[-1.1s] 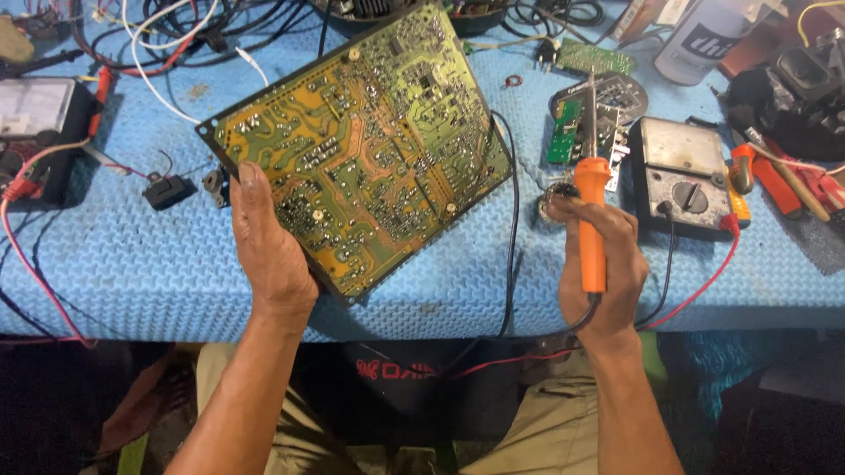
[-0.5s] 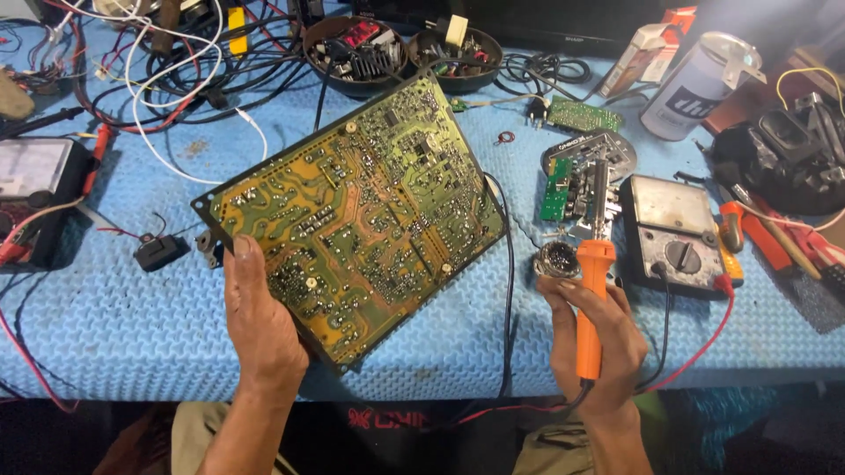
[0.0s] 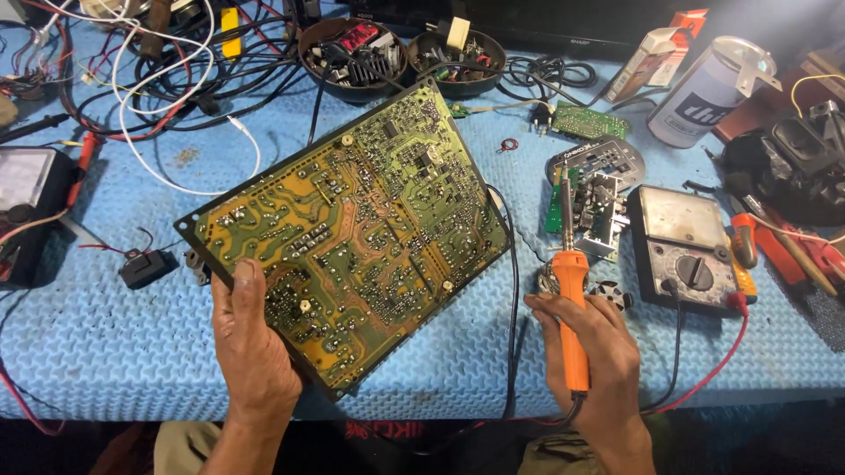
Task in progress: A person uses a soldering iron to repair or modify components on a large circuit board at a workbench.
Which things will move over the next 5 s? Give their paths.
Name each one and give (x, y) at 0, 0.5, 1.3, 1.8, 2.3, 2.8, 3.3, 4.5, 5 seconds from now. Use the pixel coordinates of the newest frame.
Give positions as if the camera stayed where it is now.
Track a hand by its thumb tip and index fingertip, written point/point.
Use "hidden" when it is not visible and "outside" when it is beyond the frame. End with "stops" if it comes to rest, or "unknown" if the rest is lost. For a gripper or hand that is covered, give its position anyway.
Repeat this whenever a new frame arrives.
orange soldering iron: (570, 288) (567, 276) (565, 286) (570, 288) (558, 283) (550, 284) (550, 280) (555, 283) (597, 281)
small coil of solder wire: (549, 278) (544, 282) (544, 293) (546, 293) (536, 293) hidden hidden hidden (559, 288)
left hand: (251, 275)/(222, 247) (277, 274)/(238, 231) (244, 271)/(212, 257) (243, 271)/(212, 252) (246, 272)/(217, 251) (245, 272)/(224, 241) (247, 270)/(219, 246) (244, 271)/(217, 240) (248, 273)/(227, 243)
right hand: (539, 321)/(543, 299) (536, 311)/(539, 286) (539, 320)/(536, 299) (552, 328)/(542, 301) (554, 349)/(531, 298) (556, 363)/(525, 299) (554, 363)/(524, 296) (531, 325)/(527, 297) (545, 315)/(567, 295)

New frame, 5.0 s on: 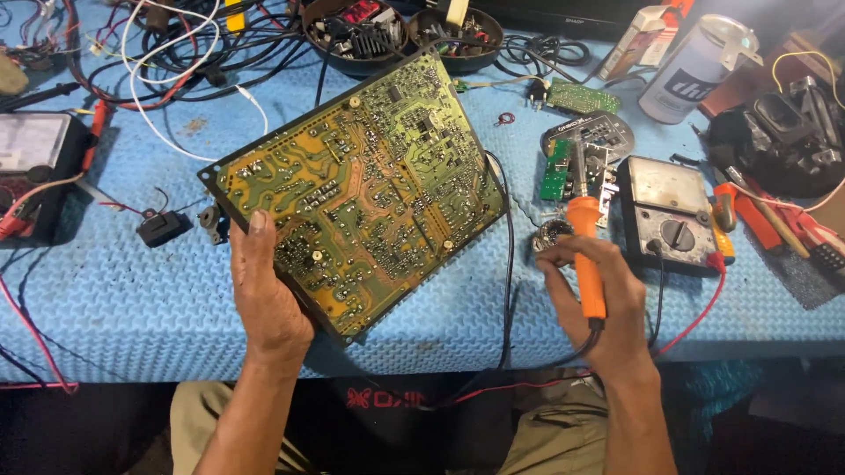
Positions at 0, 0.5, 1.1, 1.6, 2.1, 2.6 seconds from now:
orange soldering iron: (585, 231) (546, 239) (571, 233) (609, 218) (547, 238) (544, 237)
small coil of solder wire: (551, 239) (527, 259) (546, 241) (554, 242) (527, 263) hidden
right hand: (537, 265)/(557, 243) (518, 277)/(517, 251) (533, 261)/(540, 239) (560, 250)/(580, 227) (521, 276)/(519, 249) (524, 273)/(521, 244)

